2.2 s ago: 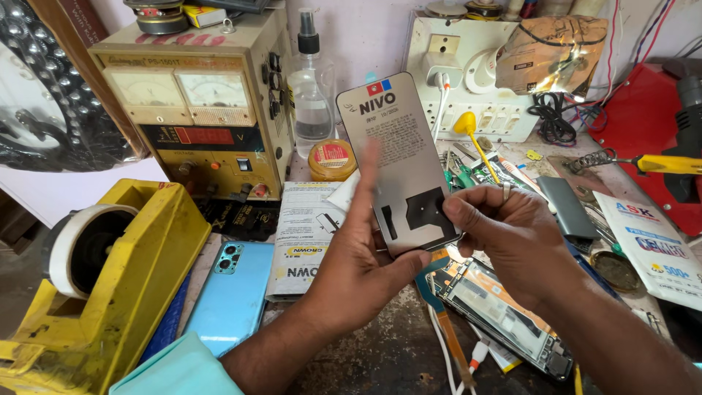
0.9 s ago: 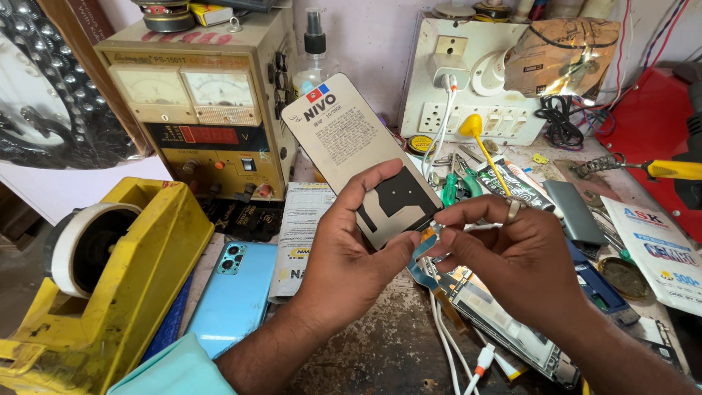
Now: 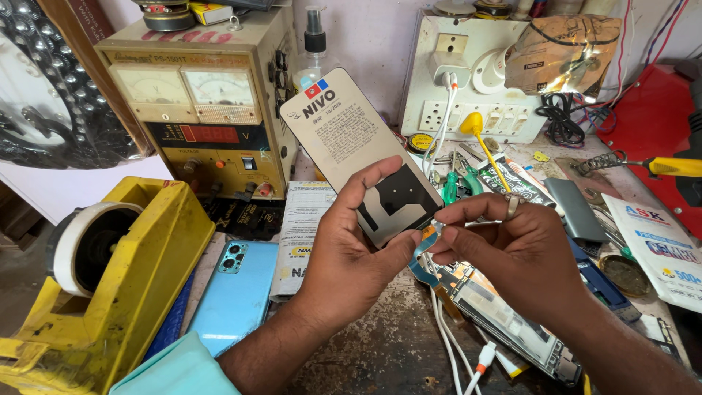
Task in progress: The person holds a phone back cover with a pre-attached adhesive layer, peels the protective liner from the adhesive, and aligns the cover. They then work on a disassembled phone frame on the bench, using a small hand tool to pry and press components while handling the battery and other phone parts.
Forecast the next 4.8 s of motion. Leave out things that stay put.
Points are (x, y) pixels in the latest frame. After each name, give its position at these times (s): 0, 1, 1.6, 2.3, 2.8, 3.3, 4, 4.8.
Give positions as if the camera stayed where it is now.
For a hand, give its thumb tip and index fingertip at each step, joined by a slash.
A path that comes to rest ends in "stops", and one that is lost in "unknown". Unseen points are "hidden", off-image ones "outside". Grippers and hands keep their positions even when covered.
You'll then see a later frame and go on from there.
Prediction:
NIVO phone display panel with orange flex cable: (361, 156) (357, 153) (352, 149) (351, 149) (348, 148) (348, 143) stops
left hand: (416, 239)/(401, 165) (412, 238)/(396, 159) (413, 236)/(389, 154) (411, 235)/(387, 154) (408, 233)/(384, 153) (408, 232)/(384, 147) stops

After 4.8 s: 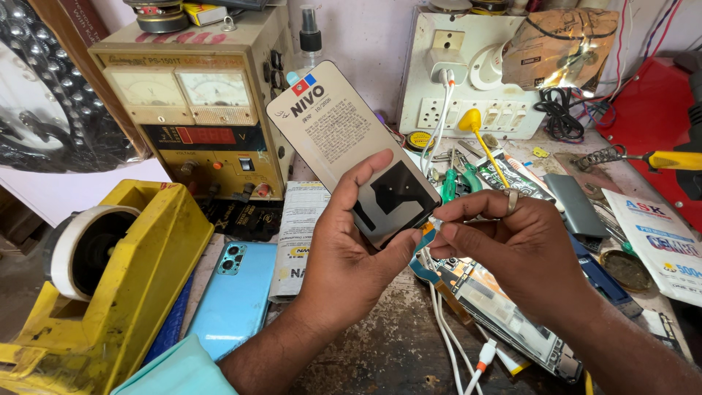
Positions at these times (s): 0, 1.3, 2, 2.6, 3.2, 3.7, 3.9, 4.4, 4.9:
NIVO phone display panel with orange flex cable: (354, 151) (347, 150) (349, 147) (346, 152) (337, 154) (334, 152) (331, 151) stops
blue protective liner strip: (419, 258) (414, 254) (415, 250) (413, 246) (419, 234) (427, 226) (425, 225) hidden hidden
left hand: (415, 239)/(389, 156) (413, 230)/(380, 150) (413, 230)/(379, 146) (408, 222)/(375, 146) (408, 212)/(384, 149) (403, 229)/(380, 146) (403, 228)/(378, 142) (402, 237)/(378, 150) (409, 242)/(377, 148)
right hand: (453, 232)/(443, 219) (441, 243)/(432, 236) (450, 229)/(440, 210) (454, 221)/(447, 205) (469, 201)/(456, 187) (479, 198)/(475, 181) (470, 222)/(476, 206) (428, 245)/(438, 230) (433, 236)/(448, 224)

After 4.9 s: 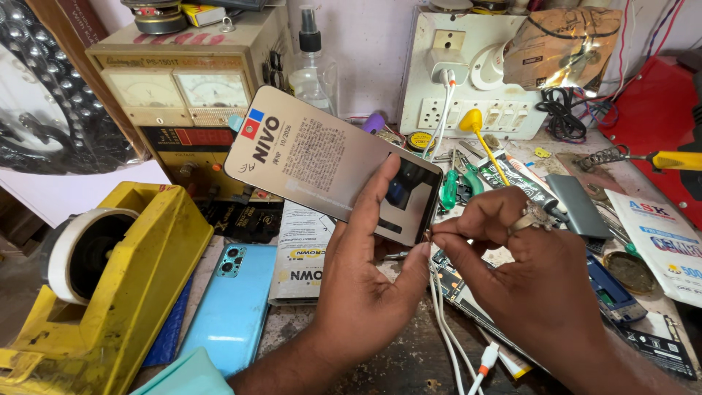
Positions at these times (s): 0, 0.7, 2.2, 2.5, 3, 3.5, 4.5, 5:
NIVO phone display panel with orange flex cable: (335, 165) (333, 164) (328, 170) (317, 163) (347, 168) (390, 180) (456, 278) (469, 124)
blue protective liner strip: hidden hidden (446, 224) (472, 204) (509, 146) (525, 131) (560, 99) (560, 99)
left hand: (421, 252)/(387, 158) (423, 250)/(388, 156) (418, 244)/(377, 157) (409, 233)/(369, 150) (427, 252)/(401, 163) (420, 256)/(442, 206) (414, 294)/(436, 200) (291, 160)/(362, 154)
right hand: (444, 244)/(459, 232) (444, 246)/(460, 232) (464, 227)/(483, 208) (491, 216)/(489, 206) (530, 165)/(525, 151) (504, 186)/(514, 193) (516, 181)/(511, 140) (537, 169)/(531, 119)

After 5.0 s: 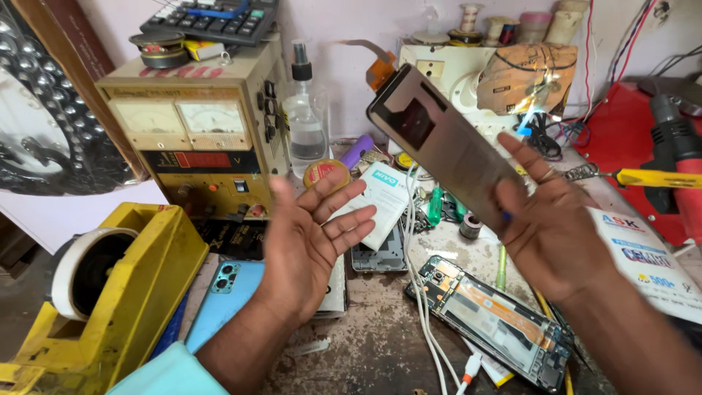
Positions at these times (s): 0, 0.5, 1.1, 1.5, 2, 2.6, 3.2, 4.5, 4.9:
NIVO phone display panel with orange flex cable: (444, 148) (427, 280) (422, 278) (417, 255) (417, 252) (417, 253) stops
left hand: (282, 183)/(348, 176) (417, 278)/(428, 247) (417, 277)/(429, 249) (409, 258)/(420, 234) (408, 257)/(419, 232) (406, 255)/(417, 231) (408, 257)/(419, 230) stops
right hand: (504, 188)/(499, 143) (508, 181)/(450, 180) (489, 213)/(489, 196) (453, 252)/(443, 239) (449, 253)/(437, 244) (447, 256)/(436, 248) (447, 256)/(437, 247) stops

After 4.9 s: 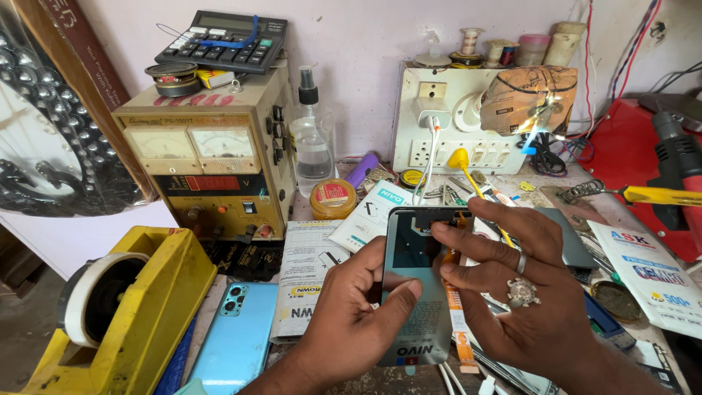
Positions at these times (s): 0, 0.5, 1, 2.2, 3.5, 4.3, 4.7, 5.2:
NIVO phone display panel with orange flex cable: (422, 285) (422, 286) (422, 289) (419, 288) (449, 291) (465, 295) (460, 283) (447, 296)
left hand: (415, 287)/(425, 256) (412, 288)/(424, 253) (415, 290)/(424, 251) (413, 284)/(418, 239) (433, 308)/(440, 286) (432, 299)/(444, 281) (437, 299)/(438, 274) (431, 291)/(435, 265)
right hand: (456, 280)/(449, 275) (454, 279)/(448, 273) (455, 281)/(445, 270) (461, 272)/(458, 228) (477, 282)/(474, 236) (468, 314)/(470, 287) (472, 285)/(472, 263) (470, 260)/(471, 235)

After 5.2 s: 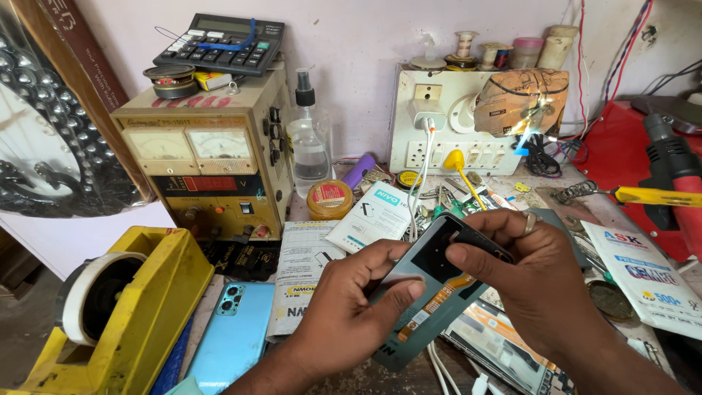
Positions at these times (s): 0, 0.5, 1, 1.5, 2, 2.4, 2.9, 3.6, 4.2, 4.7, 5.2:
NIVO phone display panel with orange flex cable: (437, 292) (419, 295) (408, 248) (351, 258) (329, 264) stops
yellow tape dispenser: (120, 319) (120, 319) (120, 319) (120, 319) (120, 319) (110, 332) (147, 330) (137, 335) (129, 336) (123, 338) (98, 380)
left hand: (420, 286)/(425, 260) (390, 289)/(394, 275) (332, 211)/(351, 211) (259, 154)/(290, 151) (16, 320)/outside outside/(32, 358) outside/(114, 372) outside/(99, 333) outside/(142, 368) outside/(145, 366) outside
right hand: (461, 256)/(463, 231) (454, 245)/(449, 245) (465, 229)/(464, 225) (404, 240)/(406, 238) (373, 258)/(394, 241) (217, 339)/(231, 324) (139, 322)/(155, 336) (162, 371)/(166, 391) (157, 393)/(161, 393) outside (267, 333)/(232, 350)

